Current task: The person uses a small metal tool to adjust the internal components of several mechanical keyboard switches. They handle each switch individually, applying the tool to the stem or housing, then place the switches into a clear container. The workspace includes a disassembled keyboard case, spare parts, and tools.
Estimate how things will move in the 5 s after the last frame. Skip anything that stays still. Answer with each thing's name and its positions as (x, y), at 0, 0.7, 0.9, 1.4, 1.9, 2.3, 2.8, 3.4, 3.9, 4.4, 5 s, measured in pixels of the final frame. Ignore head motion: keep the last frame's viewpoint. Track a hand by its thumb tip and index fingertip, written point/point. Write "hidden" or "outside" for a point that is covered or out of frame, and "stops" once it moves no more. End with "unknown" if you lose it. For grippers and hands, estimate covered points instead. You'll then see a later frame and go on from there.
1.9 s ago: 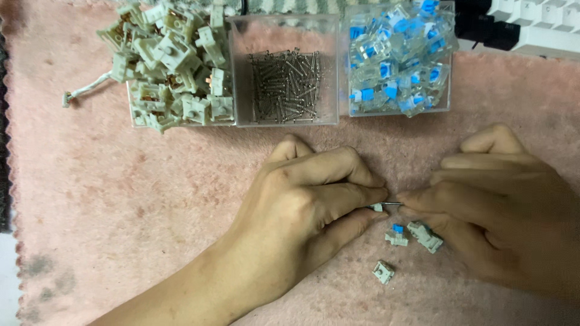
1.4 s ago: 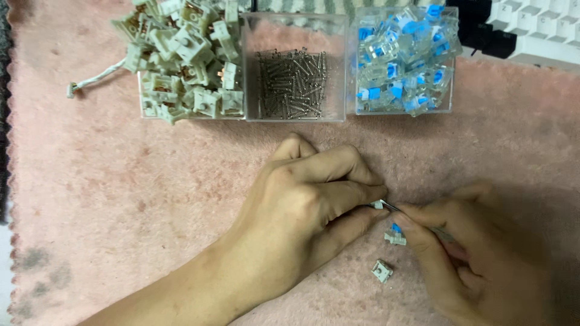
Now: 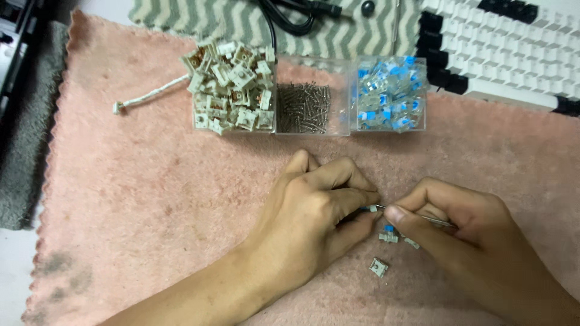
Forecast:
small metal screwdriver: (426, 218) (393, 207) (391, 206) (418, 213) (426, 215) (429, 189) (439, 170) (450, 69) (499, 56) (408, 45) (298, 31)
white keyboard switch with blue stem: (372, 208) (376, 212) (376, 212) (376, 211) (379, 213) (414, 218) (401, 194) (378, 90) (413, 73) (277, 68) (211, 13)
left hand: (380, 220)/(380, 206) (379, 221)/(388, 209) (382, 221)/(387, 209) (386, 219)/(387, 208) (386, 222)/(386, 208) (412, 233)/(426, 207) (411, 231)/(426, 191) (313, 128)/(336, 88) (306, 95)/(310, 59) outside outside
right hand: (392, 216)/(400, 240) (394, 220)/(385, 211) (392, 217)/(389, 212) (389, 216)/(392, 236) (393, 215)/(396, 240) (430, 208)/(408, 194) (413, 198)/(396, 168) (402, 106)/(382, 75) (434, 87)/(417, 54) (283, 84)/(277, 41) (260, 66)/(219, 45)

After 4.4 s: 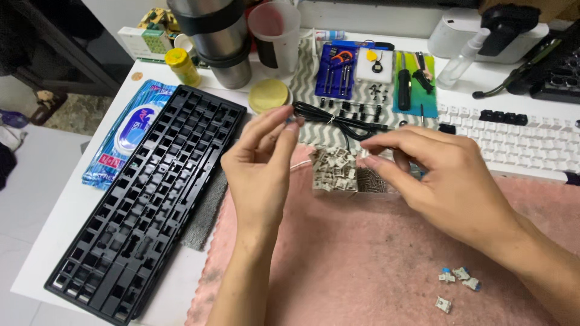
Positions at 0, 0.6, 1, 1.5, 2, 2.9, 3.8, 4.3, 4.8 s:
small metal screwdriver: (426, 146) (372, 142) (338, 140) hidden hidden (535, 206) (527, 274) (529, 318) outside
white keyboard switch with blue stem: (364, 157) (337, 137) (320, 125) (400, 148) (459, 181) hidden hidden hidden hidden
white keyboard switch with blue stem: (446, 275) (446, 275) (446, 275) (446, 275) (446, 275) (446, 275) (442, 268) (435, 293) (445, 324)
left hand: (295, 127)/(290, 112) (303, 130)/(304, 118) (320, 134)/(308, 105) (358, 152)/(359, 133) (303, 121)/(298, 106) (359, 166)/(360, 157) (458, 285)/(471, 269) (454, 319)/(451, 284) outside/(468, 325)
right hand: (368, 163)/(363, 146) (349, 157)/(329, 148) (343, 134)/(333, 123) (406, 154)/(397, 140) (462, 190)/(460, 170) (510, 212)/(504, 181) (527, 284)/(513, 272) (532, 319)/(525, 318) outside

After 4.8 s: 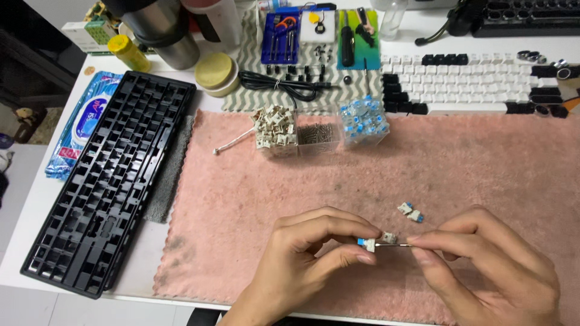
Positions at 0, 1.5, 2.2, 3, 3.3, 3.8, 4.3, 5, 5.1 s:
small metal screwdriver: (406, 245) (411, 242) (402, 253) (398, 248) (400, 255) (396, 257) (394, 259) (392, 252) (392, 253)
left hand: (374, 258)/(376, 237) (372, 257)/(369, 217) (376, 257)/(377, 244) (374, 242)/(369, 229) (370, 248)/(376, 237) (366, 253)/(377, 240) (368, 256)/(374, 241) (366, 249)/(370, 236) (365, 252)/(370, 239)
right hand: (416, 243)/(413, 238) (422, 242)/(422, 231) (410, 250)/(409, 247) (403, 247)/(399, 245) (406, 255)/(398, 253) (402, 255)/(397, 262) (399, 258)/(398, 252) (403, 250)/(394, 267) (402, 251)/(394, 264)

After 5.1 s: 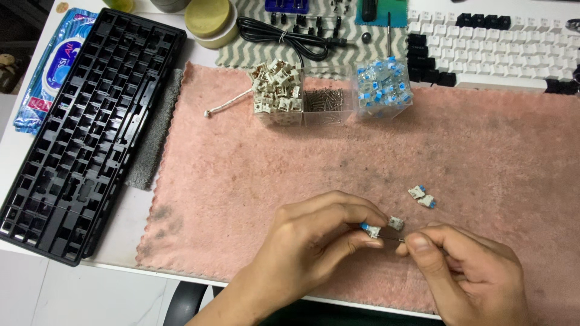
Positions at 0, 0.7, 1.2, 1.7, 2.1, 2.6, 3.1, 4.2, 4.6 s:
small metal screwdriver: (401, 240) (395, 265) (397, 248) (399, 251) (397, 243) (403, 214) (408, 190) (337, 119) (305, 86)
white keyboard switch with blue stem: (372, 231) (362, 259) (373, 238) (374, 241) (372, 237) (367, 243) (348, 205) (329, 54) (269, 66)
left hand: (378, 243)/(383, 228) (365, 276)/(376, 263) (385, 251)/(388, 233) (383, 258)/(388, 236) (379, 253)/(388, 233) (377, 259)/(383, 242) (361, 224)/(363, 199) (224, 32)/(208, 4) (197, 29)/(196, 6)
right hand: (413, 239)/(401, 252) (400, 266)/(390, 258) (404, 256)/(397, 242) (407, 257)/(399, 244) (402, 245)/(395, 250) (401, 248)/(391, 246) (417, 210)/(401, 203) (334, 64)/(328, 51) (284, 74)/(270, 63)

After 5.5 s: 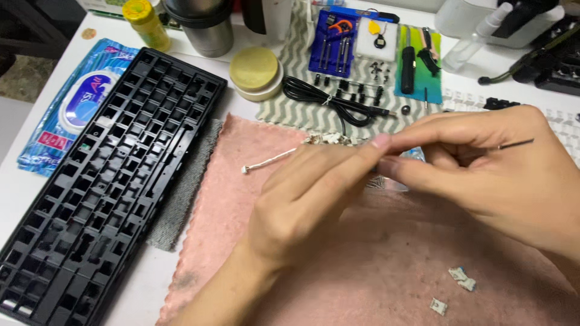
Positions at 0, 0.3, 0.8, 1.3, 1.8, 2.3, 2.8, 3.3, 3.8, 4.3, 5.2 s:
small metal screwdriver: (507, 146) outside (576, 167) (537, 181) (526, 262) (502, 321) (459, 324) (439, 321) (437, 320) (436, 320) (451, 319)
white keyboard switch with blue stem: (381, 167) (434, 165) (461, 170) hidden hidden hidden hidden hidden hidden hidden hidden
white keyboard switch with blue stem: (439, 306) (439, 306) (439, 306) (439, 306) (443, 305) (430, 302) (414, 309) (408, 312) (410, 312) (413, 315) (422, 313)
left hand: (371, 173)/(377, 139) (382, 193)/(383, 153) (308, 115)/(309, 104) (306, 117)/(304, 108) (467, 325)/(467, 303) outside/(453, 297) outside/(440, 303) outside/(432, 305) outside/(434, 306) outside/(439, 306) outside/(446, 305)
right hand: (384, 163)/(376, 147) (441, 170)/(436, 156) (471, 175)/(463, 162) (482, 180)/(472, 169) (531, 278)/(512, 249) (489, 323)/(482, 315) (462, 324)/(453, 319) outside/(444, 317) (447, 323)/(440, 319) (451, 321)/(439, 322) (463, 323)/(454, 310)

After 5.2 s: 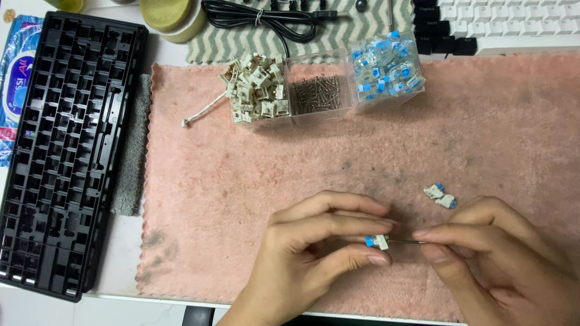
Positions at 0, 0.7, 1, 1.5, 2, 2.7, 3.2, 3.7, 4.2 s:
small metal screwdriver: (414, 242) (411, 244) (415, 246) (414, 241) (411, 242) (385, 252) stops
white keyboard switch with blue stem: (378, 241) (379, 243) (381, 236) (377, 234) (375, 232) (358, 240) (352, 241) stops
left hand: (383, 259)/(387, 231) (378, 255)/(391, 231) (385, 248)/(386, 226) (377, 245)/(386, 223) (375, 247)/(382, 220) (350, 243)/(364, 226) (347, 248)/(358, 226) (347, 250)/(356, 227) (345, 251)/(352, 228)
right hand: (427, 244)/(417, 233) (424, 248)/(413, 237) (414, 248)/(405, 241) (416, 247)/(405, 251) (415, 245)/(408, 240) (393, 257)/(385, 260) (391, 258)/(383, 262) (392, 262)/(381, 264) (393, 261)/(387, 262)

